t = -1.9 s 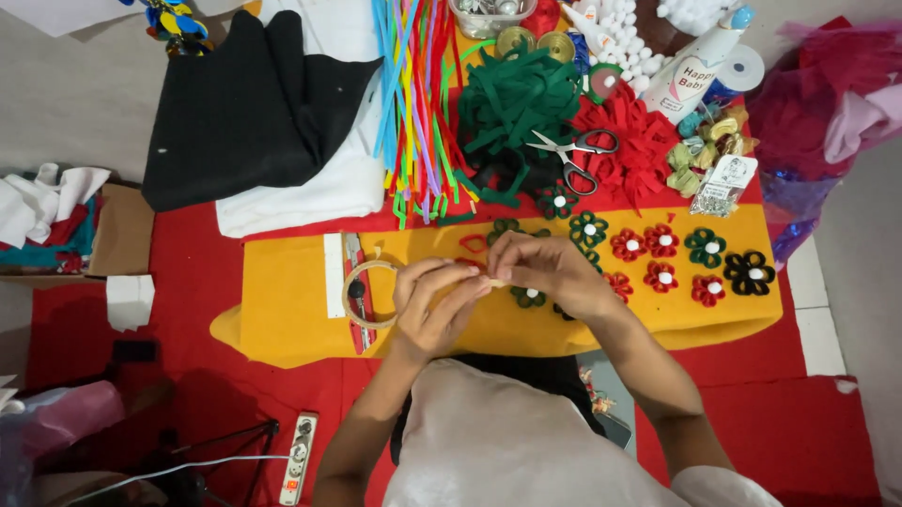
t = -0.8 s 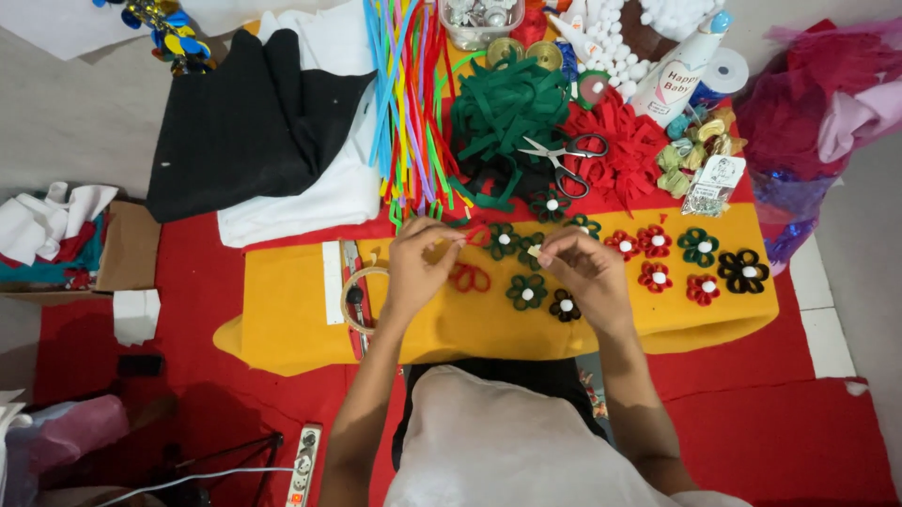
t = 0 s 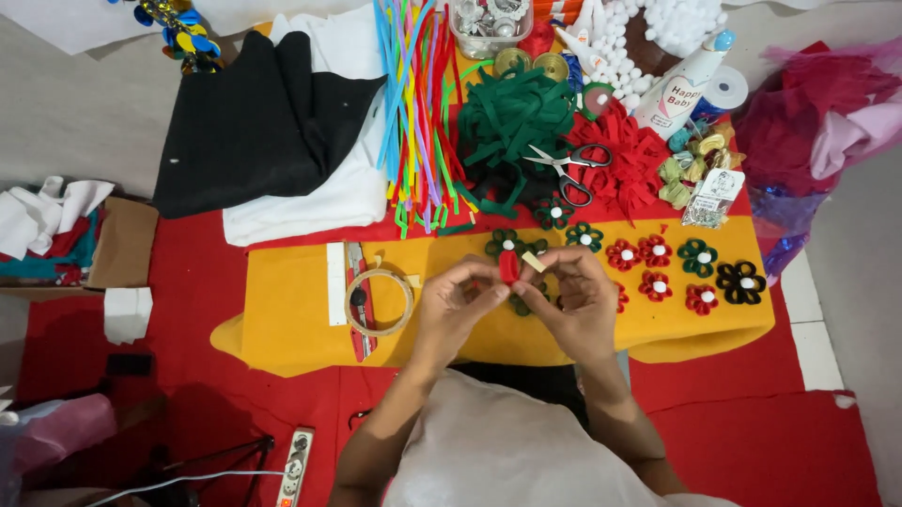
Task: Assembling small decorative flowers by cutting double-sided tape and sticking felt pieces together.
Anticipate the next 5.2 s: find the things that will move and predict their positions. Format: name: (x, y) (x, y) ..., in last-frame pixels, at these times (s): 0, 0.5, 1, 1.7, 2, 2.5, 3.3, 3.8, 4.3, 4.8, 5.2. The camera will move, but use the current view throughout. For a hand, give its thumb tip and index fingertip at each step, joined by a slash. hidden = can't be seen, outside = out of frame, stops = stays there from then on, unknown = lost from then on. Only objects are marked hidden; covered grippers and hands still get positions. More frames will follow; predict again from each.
red felt petal loop: (509, 266) (490, 262) (496, 269) (502, 283) (493, 284) (502, 307) (511, 317) (518, 309) (515, 292) (524, 273) (531, 281)
small piece of tape: (533, 262) (511, 288) (510, 286) (517, 296) (517, 299) hidden hidden hidden hidden hidden hidden
left hand: (515, 291)/(509, 275) (504, 278)/(500, 283) (511, 281)/(503, 280) (519, 296)/(511, 290) (509, 301)/(507, 296) (514, 329)/(505, 317) (512, 334)/(507, 322) (509, 311)/(513, 313) (499, 296)/(505, 300) (462, 289)/(461, 277) (481, 289)/(477, 283)
right hand: (507, 287)/(534, 263) (513, 287)/(522, 289) (508, 278)/(517, 284) (516, 287)/(522, 291) (520, 294)/(520, 294) (516, 316)/(517, 316) (505, 325)/(501, 296) (512, 314)/(516, 296) (513, 298)/(512, 289) (523, 286)/(522, 270) (535, 287)/(531, 275)

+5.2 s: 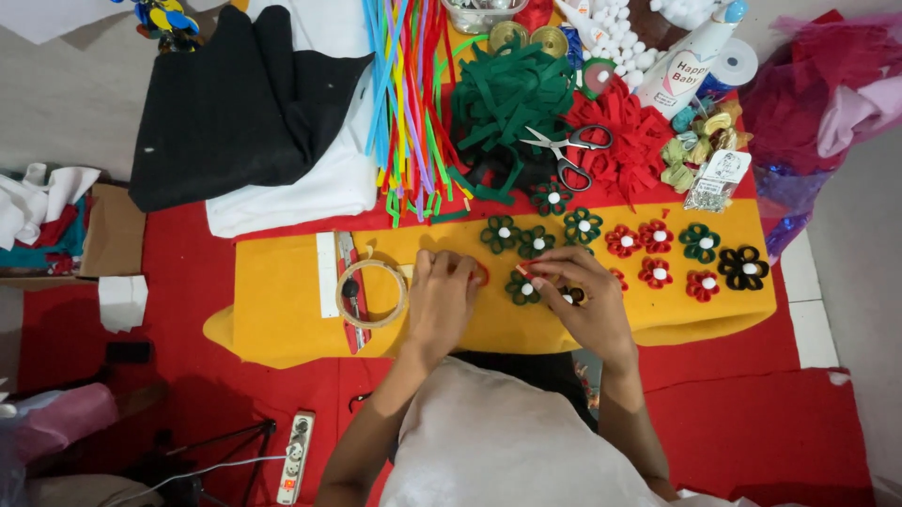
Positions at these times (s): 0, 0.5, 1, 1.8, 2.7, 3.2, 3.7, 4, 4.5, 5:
red felt petal loop: (527, 270) (515, 279) (490, 280) (480, 290) stops
partial red felt flower: (476, 273) (476, 274) (469, 277) stops
left hand: (476, 277)/(472, 271) (469, 268)/(467, 267) (462, 275)/(459, 274) (461, 303)/(465, 259) (453, 307)/(465, 256) (453, 316)/(457, 252) (450, 307)/(462, 245) (454, 305)/(464, 249) (453, 310)/(448, 246) (401, 314)/(362, 239)
right hand: (531, 277)/(527, 265) (519, 292)/(517, 278) (494, 305)/(492, 282) (491, 319)/(488, 289) (484, 299)/(479, 275) (472, 311)/(476, 267) (482, 307)/(477, 270) (480, 306)/(476, 263) (486, 285)/(493, 251) (574, 180)/(586, 135)

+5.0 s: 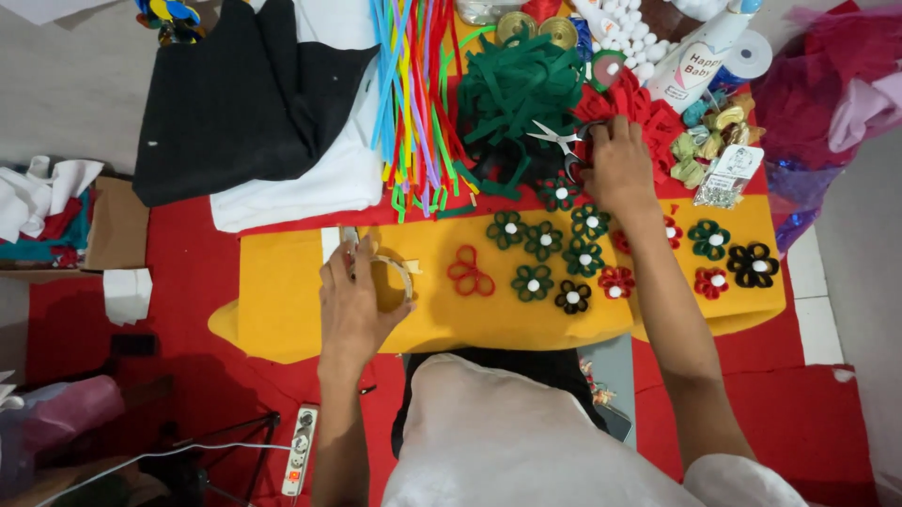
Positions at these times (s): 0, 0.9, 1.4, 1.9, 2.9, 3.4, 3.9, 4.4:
black-handled scissors: (571, 141) (596, 129) (605, 119) (615, 113) (618, 209) (599, 241) (580, 264) (584, 250)
red felt strip: hidden hidden hidden hidden (580, 211) (539, 228) (521, 235) (537, 247)
left hand: (406, 311)/(368, 235) (401, 314)/(377, 248) (403, 313)/(377, 246) (404, 290)/(376, 244) (554, 146)/(545, 131) (533, 209)/(533, 196) (509, 202)/(507, 195) (529, 244)/(537, 242)
right hand: (582, 176)/(594, 130) (595, 176)/(632, 127) (599, 144)/(615, 139) (592, 138)/(607, 126) (574, 205)/(591, 193) (527, 254)/(540, 233) (520, 268)/(534, 266) (531, 244)/(536, 250)

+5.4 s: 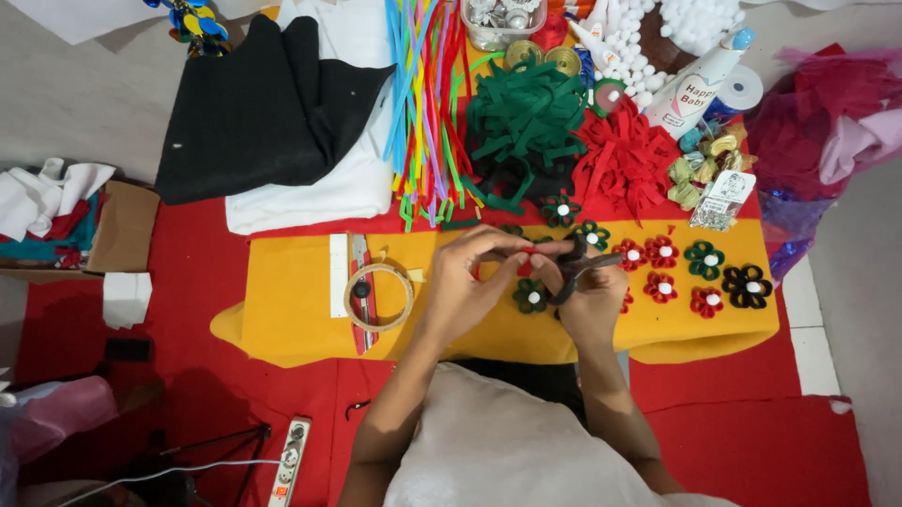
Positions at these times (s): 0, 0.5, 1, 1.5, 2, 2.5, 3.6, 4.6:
black-handled scissors: (581, 265) (595, 271) (578, 264) (578, 253) (590, 257) (597, 265) (559, 319) (550, 323)
roll of double-sided tape: (378, 296) (378, 296) (378, 296) (378, 296) (378, 296) (378, 296) (478, 343) (473, 361)
red felt strip: (526, 262) (518, 270) (525, 273) (498, 270) (451, 242) (443, 248) stops
left hand: (526, 257)/(529, 243) (516, 258)/(517, 249) (527, 268)/(528, 249) (507, 257)/(508, 247) (460, 237)/(464, 230) (448, 258)/(442, 233) (481, 400)/(488, 292) (468, 413)/(487, 312)
right hand: (526, 262)/(539, 249) (527, 270)/(536, 264) (524, 258)/(530, 249) (538, 256)/(545, 241) (547, 263)/(555, 250) (559, 275)/(566, 263) (546, 381)/(563, 333) (547, 372)/(566, 339)

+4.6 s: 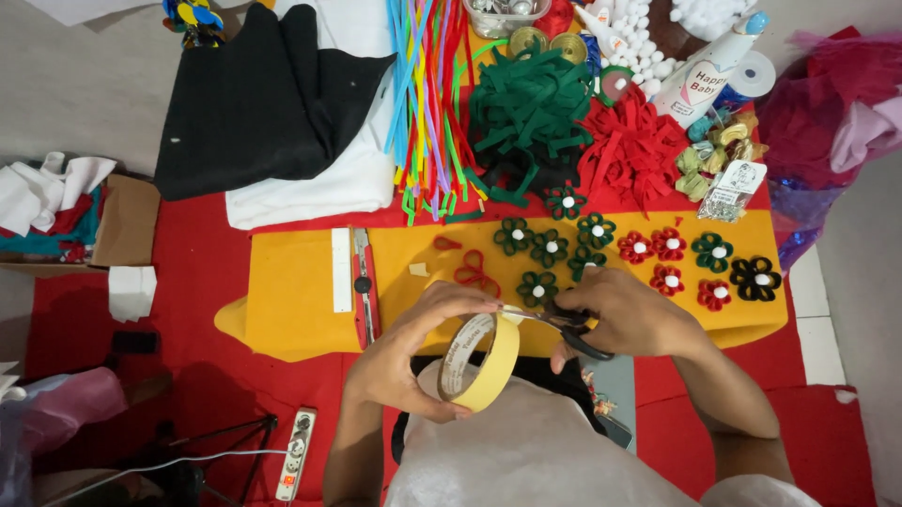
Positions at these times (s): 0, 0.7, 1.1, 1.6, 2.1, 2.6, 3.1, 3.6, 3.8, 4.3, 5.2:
black-handled scissors: (555, 321) (541, 285) (535, 301) (539, 313) (567, 156) (575, 128) stops
roll of double-sided tape: (478, 362) (383, 287) stops
red felt strip: (447, 244) (447, 244) (447, 244) (447, 244) (447, 244) (447, 244) (447, 244) (452, 246) (462, 264) (486, 298) (489, 311)
small piece of tape: (512, 313) (503, 274) (493, 297) (502, 317) (470, 303) (480, 301) (494, 295) (544, 264) (528, 279) (504, 293) (510, 305)
left hand: (472, 413)/(491, 311) (413, 322)/(373, 247) (490, 313)/(487, 292) (495, 315)/(493, 317) (469, 300)/(464, 295) (473, 298)/(468, 302) (484, 289)/(471, 280) (450, 249)/(452, 241) (473, 263)/(469, 253) (503, 305)/(502, 292) (510, 314)/(508, 304)
right hand: (552, 370)/(572, 336) (559, 308)/(551, 292) (551, 311)/(557, 297) (562, 326)/(569, 312) (579, 207)/(589, 160) (540, 189)/(549, 174) (494, 297)/(496, 291) (548, 269)/(549, 263) (532, 279)/(534, 276) (510, 291)/(515, 290) (518, 300)/(515, 291)

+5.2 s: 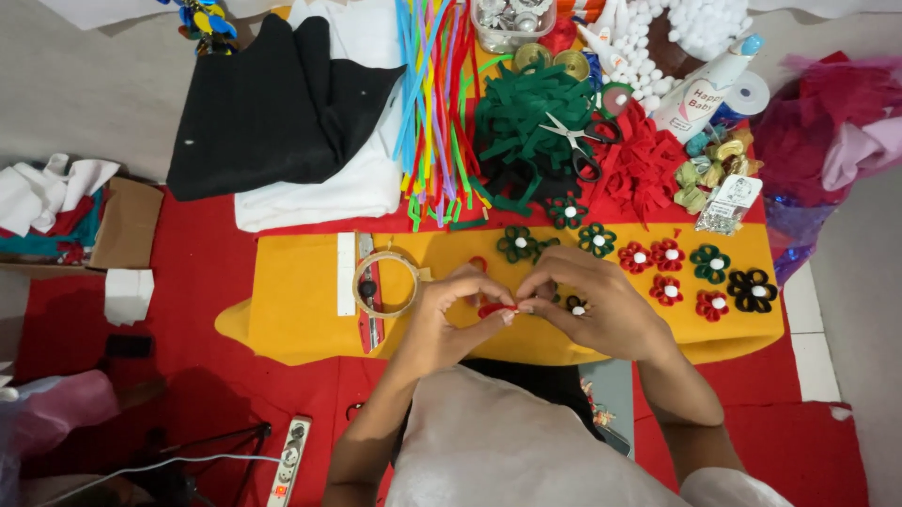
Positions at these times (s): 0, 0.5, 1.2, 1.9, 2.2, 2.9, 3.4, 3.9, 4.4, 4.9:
red felt strip: (496, 310) (495, 307) (499, 312) (501, 321) (516, 310) (485, 281) (496, 279) (505, 277) (498, 278) (497, 281)
left hand: (516, 315)/(514, 305) (514, 305)/(517, 302) (513, 308)/(520, 305) (517, 317)/(520, 314) (504, 315)/(509, 289) (484, 279)/(485, 277) (493, 282)/(498, 281) (475, 296)/(478, 273) (487, 287)/(478, 274) (484, 319)/(481, 250)
right hand: (524, 301)/(521, 291) (533, 302)/(532, 296) (524, 305)/(524, 302) (522, 319)/(524, 312) (534, 301)/(531, 302) (503, 295)/(510, 282) (504, 282)/(505, 271) (507, 270)/(510, 270) (504, 278)/(504, 276) (503, 287)/(505, 281)

